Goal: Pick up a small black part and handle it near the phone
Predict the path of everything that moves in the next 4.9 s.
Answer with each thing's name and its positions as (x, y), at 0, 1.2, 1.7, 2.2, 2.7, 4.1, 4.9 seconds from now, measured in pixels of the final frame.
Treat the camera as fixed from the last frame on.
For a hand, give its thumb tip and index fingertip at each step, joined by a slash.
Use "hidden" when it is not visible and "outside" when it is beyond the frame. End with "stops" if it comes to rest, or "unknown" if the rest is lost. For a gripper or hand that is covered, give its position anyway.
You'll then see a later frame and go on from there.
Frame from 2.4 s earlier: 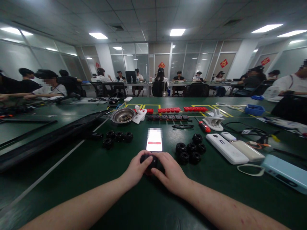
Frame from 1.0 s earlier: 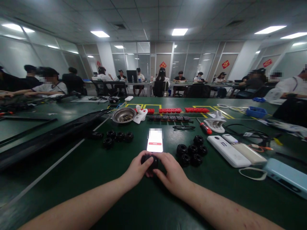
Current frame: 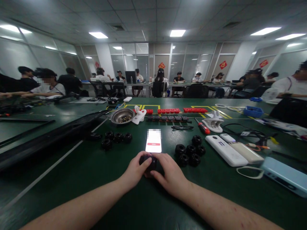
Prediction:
right hand: (153, 173)/(151, 155) (155, 168)/(154, 154) (155, 167)/(154, 155) (155, 168)/(155, 153) (154, 169)/(155, 153) (153, 175)/(156, 149) (155, 167)/(154, 155)

